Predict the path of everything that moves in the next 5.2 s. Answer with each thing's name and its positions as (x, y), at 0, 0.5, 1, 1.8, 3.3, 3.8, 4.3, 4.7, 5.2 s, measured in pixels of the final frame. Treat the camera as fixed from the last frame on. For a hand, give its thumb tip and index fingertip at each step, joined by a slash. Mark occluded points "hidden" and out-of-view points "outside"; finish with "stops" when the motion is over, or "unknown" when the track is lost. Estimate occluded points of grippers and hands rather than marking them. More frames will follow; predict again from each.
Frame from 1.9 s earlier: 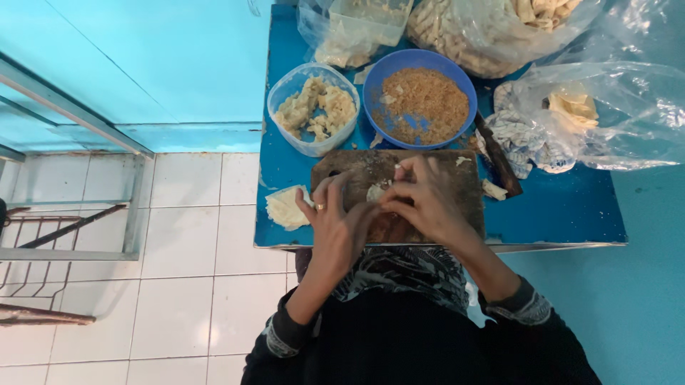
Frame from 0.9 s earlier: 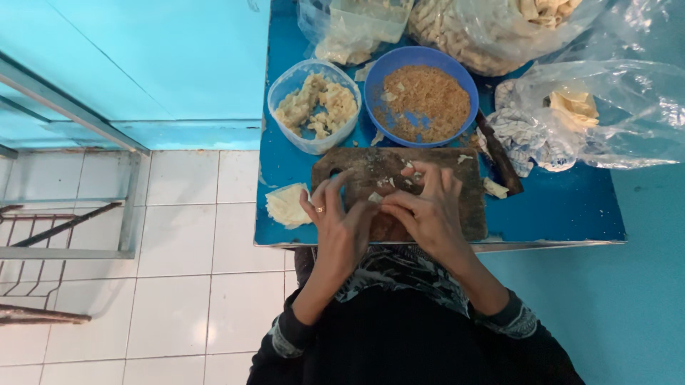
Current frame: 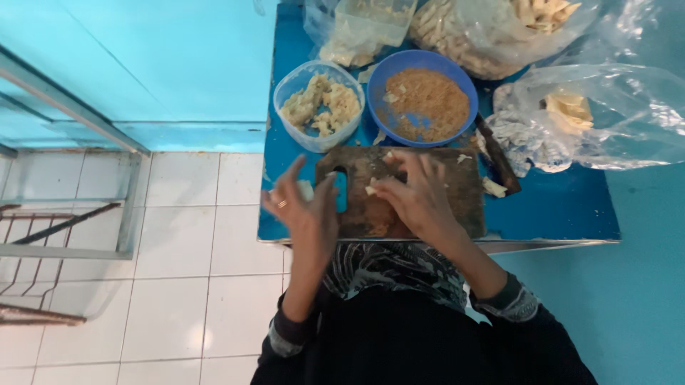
small rolled pastry wrapper: (371, 189) (533, 26) hidden hidden hidden hidden hidden hidden hidden
stack of pale pastry wrappers: (303, 192) (303, 192) (303, 192) (372, 182) (319, 207) (375, 212) (326, 209) (308, 207) (312, 208)
thin square pastry wrapper: hidden hidden hidden hidden (398, 173) (389, 189) stops
thin square pastry wrapper: hidden hidden hidden hidden hidden hidden (437, 180) (387, 188) (390, 183)
left hand: (333, 194)/(335, 178) (294, 198)/(278, 182) (282, 208)/(278, 200) (370, 193)/(365, 188) (318, 209)/(306, 191) (374, 222)/(371, 199) (317, 210)/(315, 193) (299, 208)/(295, 190) (304, 208)/(301, 190)
right hand: (376, 197)/(375, 186) (557, 36)/(554, 24) (363, 166)/(357, 149) (397, 178)/(397, 148) (407, 191)/(406, 183) (387, 215)/(386, 203) (450, 184)/(442, 168) (404, 194)/(395, 183) (403, 190)/(403, 184)

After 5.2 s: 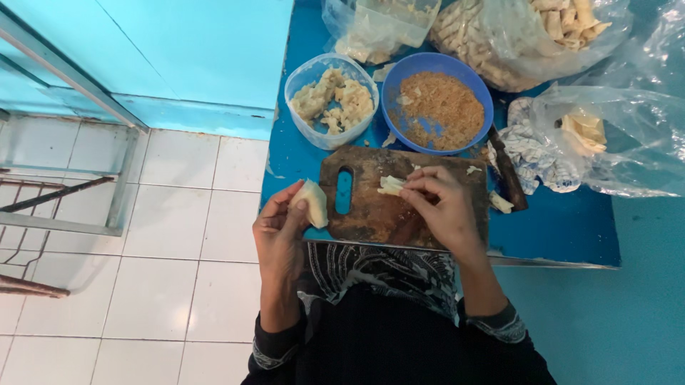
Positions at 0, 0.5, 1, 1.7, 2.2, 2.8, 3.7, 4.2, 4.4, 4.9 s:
stack of pale pastry wrappers: (311, 203) (310, 204) (324, 202) (386, 207) (347, 203) (309, 205) (302, 205) stops
thin square pastry wrapper: hidden hidden hidden hidden (433, 195) (389, 204) (393, 198) stops
left hand: (303, 202)/(302, 183) (302, 202)/(299, 184) (318, 197)/(313, 174) (365, 208)/(365, 189) (343, 200)/(338, 181) (307, 202)/(302, 182) (418, 233)/(413, 217) stops
right hand: (405, 193)/(405, 187) (402, 206)/(404, 200) (400, 211)/(400, 197) (400, 205)/(398, 200) (450, 185)/(446, 180) (385, 231)/(380, 213) (382, 139)/(383, 124) (370, 143)/(369, 133) (366, 147)/(355, 127) (366, 144)/(361, 132)

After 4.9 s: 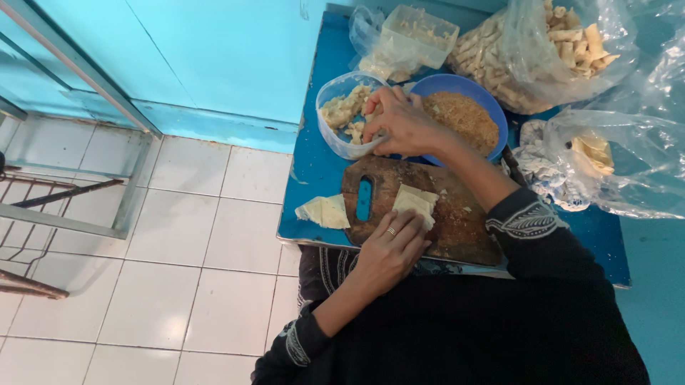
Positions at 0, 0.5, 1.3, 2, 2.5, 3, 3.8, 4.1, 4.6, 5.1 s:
left hand: (425, 243)/(422, 230) (421, 245)/(420, 225) (413, 248)/(412, 228) (402, 246)/(412, 229) (377, 234)/(369, 223) (383, 235)/(380, 231) (391, 234)/(392, 221) (397, 239)/(398, 228) (393, 240)/(396, 229) (388, 247)/(395, 230)
right hand: (378, 159)/(374, 146) (411, 169)/(396, 160) (422, 212)/(395, 197) (453, 157)/(451, 136) (408, 220)/(412, 208) (422, 234)/(426, 216) (419, 230)/(431, 210) (423, 231)/(436, 210) (420, 232)/(434, 211) (411, 233)/(412, 218)

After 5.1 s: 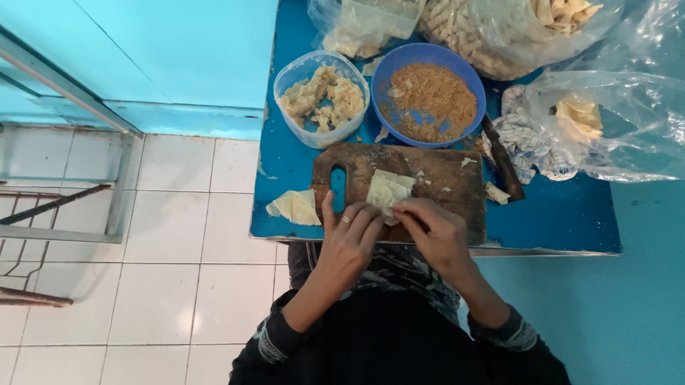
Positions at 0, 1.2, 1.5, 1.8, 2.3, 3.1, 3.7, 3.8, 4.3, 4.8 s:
thin square pastry wrapper: (389, 197) (388, 188) (387, 186) (378, 187) (385, 182) (452, 150) (424, 235) (425, 234) (422, 235) outside
left hand: (375, 232)/(381, 214) (372, 206)/(368, 199) (373, 207)/(370, 198) (370, 206)/(368, 186) (372, 207)/(371, 184) (366, 204)/(364, 192) (409, 250)/(409, 234) (415, 243)/(415, 231) (402, 227)/(393, 214) (370, 214)/(370, 210)
right hand: (398, 215)/(398, 200) (381, 210)/(384, 199) (385, 204)/(388, 198) (384, 195)/(392, 191) (384, 196)/(384, 187) (460, 151)/(446, 150) (432, 241)/(426, 229) (428, 241)/(426, 230) (421, 244)/(421, 228) (600, 10)/outside

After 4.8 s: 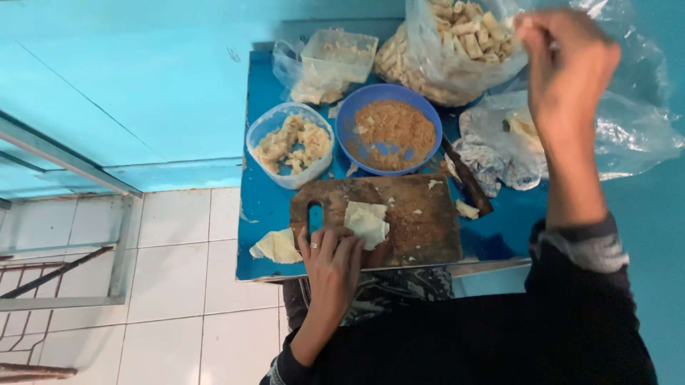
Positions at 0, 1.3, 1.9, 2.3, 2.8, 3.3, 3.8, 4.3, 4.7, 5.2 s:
thin square pastry wrapper: (366, 224) (364, 218) (367, 223) (365, 219) (361, 216) (363, 212) (365, 212) (359, 209) (356, 205) (394, 175)
left hand: (359, 245)/(357, 241) (348, 242)/(341, 233) (356, 244)/(360, 229) (359, 240)/(354, 229) (358, 235)/(353, 228) (353, 232)/(349, 224) (356, 223)/(352, 220) (356, 221)/(354, 217) (350, 219)/(345, 205) (349, 226)/(337, 219)
right hand: (527, 39)/(521, 31) (365, 245)/(360, 230) (388, 232)/(386, 222) (374, 238)/(373, 228) (369, 233)/(372, 226) (369, 238)/(369, 225) (366, 221)/(368, 209) (367, 223)/(372, 214) (360, 197)/(366, 190) (400, 180)/(397, 173)

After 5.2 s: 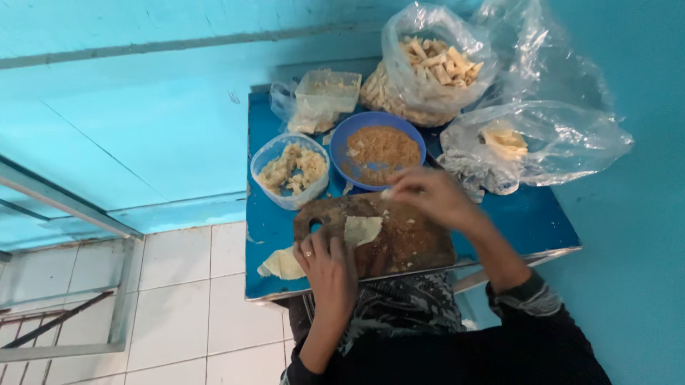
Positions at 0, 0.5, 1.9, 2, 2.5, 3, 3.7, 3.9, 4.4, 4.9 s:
thin square pastry wrapper: (387, 194) (446, 52) hidden hidden hidden hidden hidden hidden hidden hidden
left hand: (349, 246)/(338, 241) (349, 252)/(345, 250) (359, 237)/(364, 230) (360, 233)/(363, 228) (360, 256)/(358, 238) (360, 253)/(360, 239) (354, 250)/(355, 237) (358, 254)/(357, 244) (359, 248)/(359, 239) (340, 241)/(342, 230)
right hand: (394, 198)/(390, 192) (444, 57)/(446, 41) (375, 229)/(378, 219) (375, 230)/(377, 218) (375, 238)/(363, 233) (377, 245)/(371, 236) (374, 249)/(373, 243) (372, 251)/(371, 243) (372, 244)/(377, 242) (362, 219)/(366, 214)

